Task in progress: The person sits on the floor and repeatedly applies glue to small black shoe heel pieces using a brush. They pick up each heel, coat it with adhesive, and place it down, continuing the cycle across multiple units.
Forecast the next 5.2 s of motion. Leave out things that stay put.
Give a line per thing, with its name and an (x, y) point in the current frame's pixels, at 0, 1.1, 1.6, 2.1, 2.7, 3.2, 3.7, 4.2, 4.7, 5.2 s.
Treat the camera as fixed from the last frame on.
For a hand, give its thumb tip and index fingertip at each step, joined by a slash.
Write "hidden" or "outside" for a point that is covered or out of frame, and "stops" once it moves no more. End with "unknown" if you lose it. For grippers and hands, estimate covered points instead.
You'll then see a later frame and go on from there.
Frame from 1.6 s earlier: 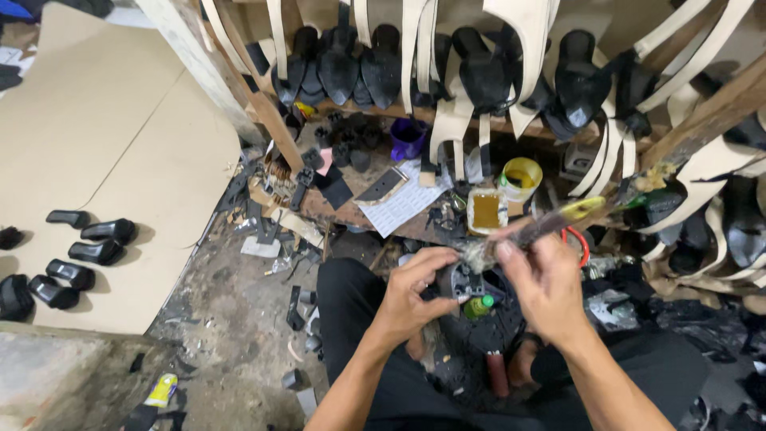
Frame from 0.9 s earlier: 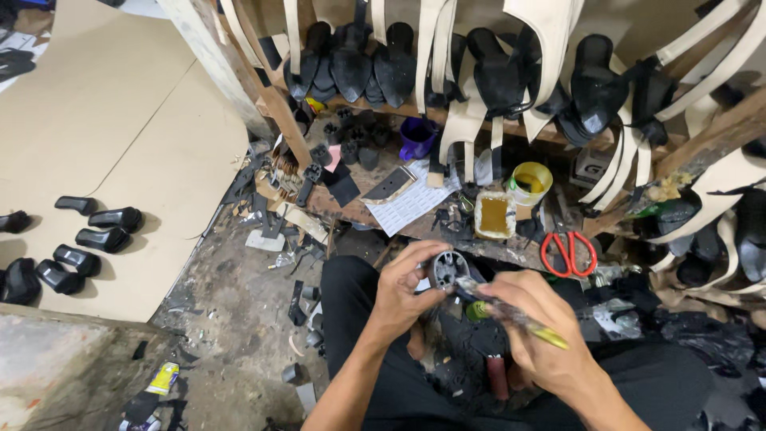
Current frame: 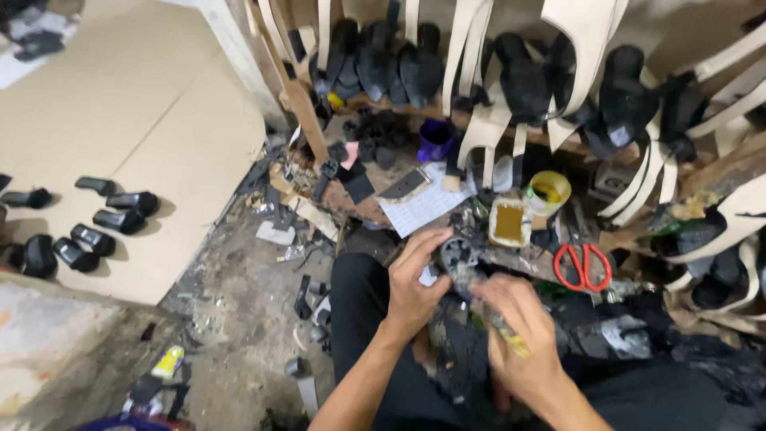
glue brush with yellow-tipped handle: (493, 317) (606, 311) (601, 313) (598, 311) (616, 308) (490, 273) (478, 290) (485, 288) (464, 278) (532, 331)
small black heel piece: (458, 257) (352, 175) (355, 172) (353, 166) stops
small black heel piece: hidden hidden hidden hidden hidden hidden hidden hidden (335, 337) (312, 264)
left hand: (456, 275)/(449, 233) (363, 174)/(341, 165) (357, 175)/(341, 167) (347, 171)/(337, 163) (304, 329)/(283, 317) (363, 347)/(359, 335) (398, 328)/(388, 313) (381, 316)/(370, 310) (345, 310)/(317, 320) (305, 271)/(304, 250)
right hand: (491, 306)/(480, 283) (584, 294)/(582, 286) (575, 302)/(576, 293) (573, 293)/(574, 285) (596, 302)/(616, 287) (463, 278)/(507, 255) (460, 283)/(490, 264) (468, 285)/(498, 265) (457, 287)/(485, 260) (529, 318)/(543, 302)

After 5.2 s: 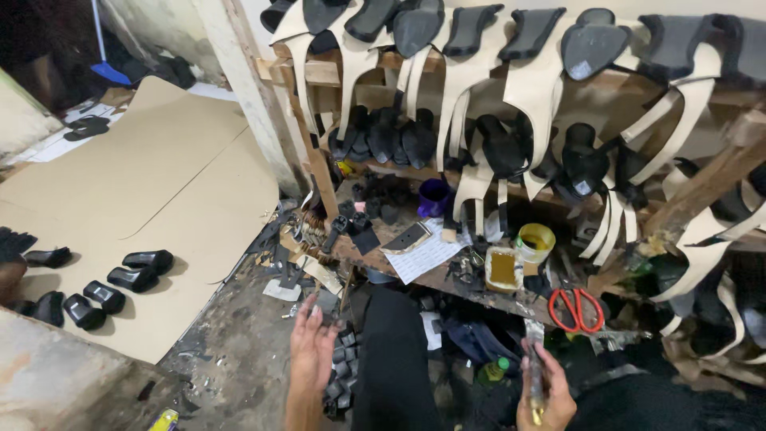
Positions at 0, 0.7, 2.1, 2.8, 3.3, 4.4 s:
glue brush with yellow-tipped handle: (535, 371) (582, 289) (563, 277) (524, 298) (534, 302) (509, 292)
small black heel piece: (323, 306) (451, 293) (468, 298) (472, 288) (477, 307) (460, 293)
left hand: (317, 313)/(316, 294) (434, 294)/(448, 274) (474, 319)/(460, 282) (476, 307)/(465, 270) (484, 326)/(474, 287) (464, 309)/(460, 278)
right hand: (531, 358)/(542, 342) (555, 288)/(557, 281) (530, 291)/(528, 280) (517, 303)/(510, 287) (515, 309)/(511, 295) (492, 298)/(494, 288)

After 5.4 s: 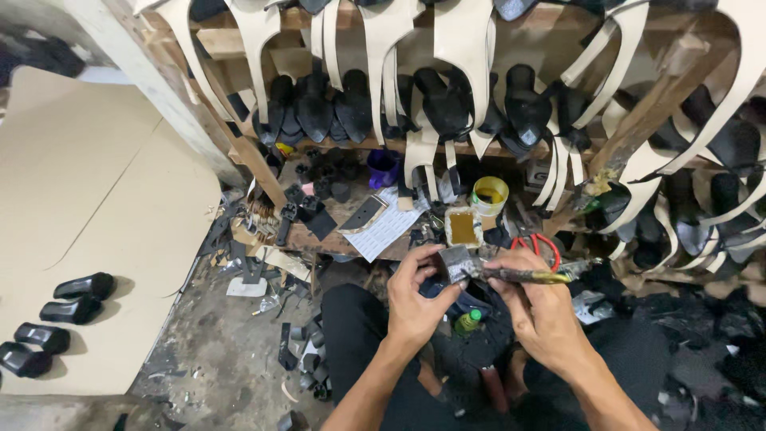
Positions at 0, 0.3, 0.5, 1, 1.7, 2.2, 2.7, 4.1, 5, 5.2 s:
glue brush with yellow-tipped handle: (515, 274) (575, 257) (545, 285) (539, 286) (583, 242) (494, 231) (491, 237) (517, 261) (545, 257) (545, 254)
small black heel piece: (455, 263) (463, 264) (465, 273) (459, 264) (441, 248) (405, 279) (404, 275) (441, 259) (443, 273) (443, 266)
left hand: (463, 285)/(441, 246) (472, 290)/(450, 240) (478, 294)/(462, 248) (468, 285)/(446, 248) (455, 269)/(429, 228) (404, 286)/(395, 270) (401, 280)/(400, 266) (425, 265)/(438, 264) (427, 269)/(433, 240) (431, 269)/(439, 244)
right hand: (501, 280)/(494, 260) (533, 265)/(531, 250) (513, 279)/(513, 260) (516, 285)/(518, 265) (538, 251)/(532, 239) (481, 238)/(483, 230) (483, 240)/(489, 235) (490, 271)/(483, 260) (516, 269)/(510, 256) (515, 265)/(510, 252)

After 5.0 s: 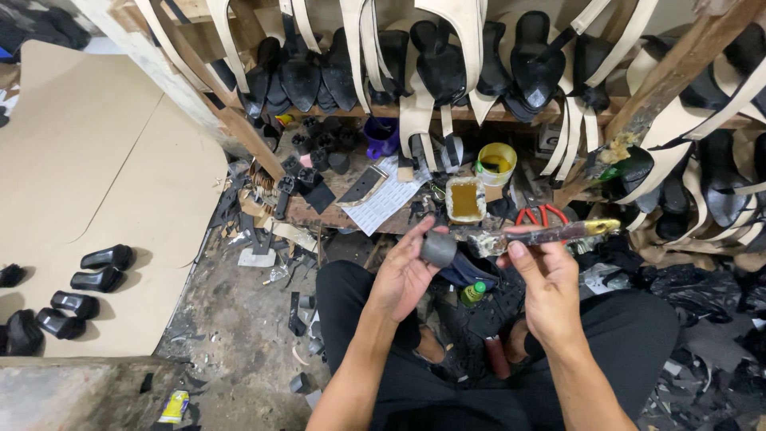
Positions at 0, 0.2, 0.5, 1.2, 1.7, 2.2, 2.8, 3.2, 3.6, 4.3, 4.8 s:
glue brush with yellow-tipped handle: (545, 235) (545, 231) (542, 235) (515, 253) (528, 256) (532, 252) (512, 271) (482, 281) (531, 248) (503, 289) (541, 279)
small black heel piece: (438, 249) (438, 243) (439, 240) (448, 241) (458, 241) (447, 238) (449, 251) (447, 243) (452, 245) (449, 241) (444, 236)
left hand: (420, 246)/(429, 215) (424, 246)/(435, 219) (427, 247)/(443, 232) (455, 260)/(446, 228) (458, 263)/(444, 225) (451, 261)/(434, 222) (462, 270)/(451, 230) (444, 264)/(450, 230) (459, 268)/(443, 224) (454, 264)/(434, 225) (448, 256)/(427, 212)
right hand: (513, 247)/(508, 232) (512, 243)/(508, 228) (507, 243)/(505, 223) (492, 257)/(484, 240) (504, 258)/(493, 239) (496, 259)/(493, 246) (491, 260)/(483, 245) (482, 272)/(471, 254) (496, 250)/(493, 234) (500, 272)/(490, 252) (495, 270)/(493, 255)

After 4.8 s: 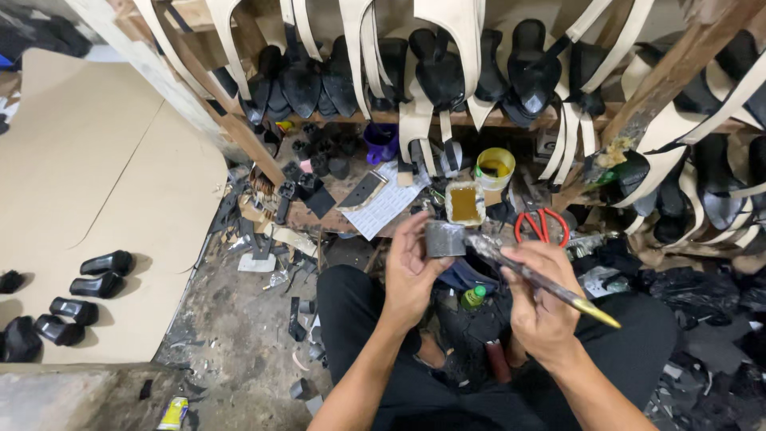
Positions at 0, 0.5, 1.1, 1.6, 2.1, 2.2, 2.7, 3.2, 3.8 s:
glue brush with yellow-tipped handle: (541, 281) (556, 247) (495, 281) (494, 295) (487, 297) (486, 308) (569, 258) (566, 264) (595, 284)
small black heel piece: (444, 239) (437, 234) (450, 243) (454, 244) (461, 247) (458, 251) (464, 248) (441, 231) (310, 220)
left hand: (448, 260)/(428, 216) (433, 249)/(428, 212) (426, 239)/(443, 215) (428, 228)/(451, 228) (436, 234)/(459, 231) (437, 234)/(462, 230) (477, 271)/(445, 209) (454, 253)/(417, 209) (316, 218)/(292, 209)
right hand: (496, 273)/(494, 258) (520, 252)/(518, 239) (477, 279)/(474, 261) (485, 280)/(482, 259) (483, 282)/(477, 265) (486, 292)/(475, 273) (535, 259)/(535, 242) (529, 266)/(529, 253) (564, 279)/(567, 274)

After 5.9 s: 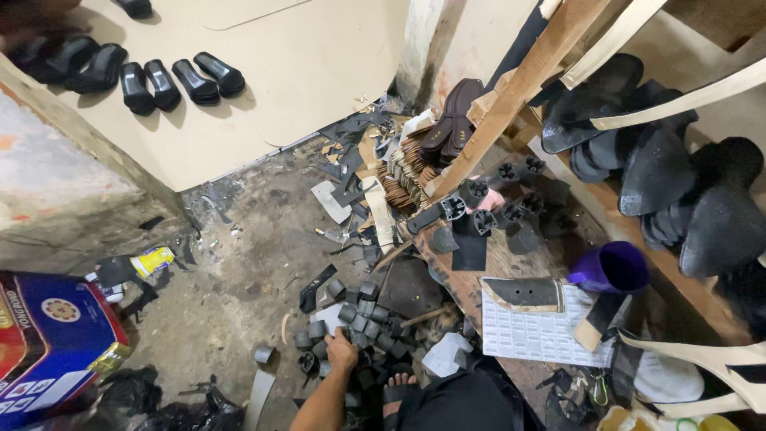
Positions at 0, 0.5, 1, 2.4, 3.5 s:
small black heel piece: hidden (346, 345) (350, 287) outside outside
left hand: (358, 339)/(340, 321) (360, 340)/(346, 332) (359, 293)/(356, 263) outside outside/(492, 411)

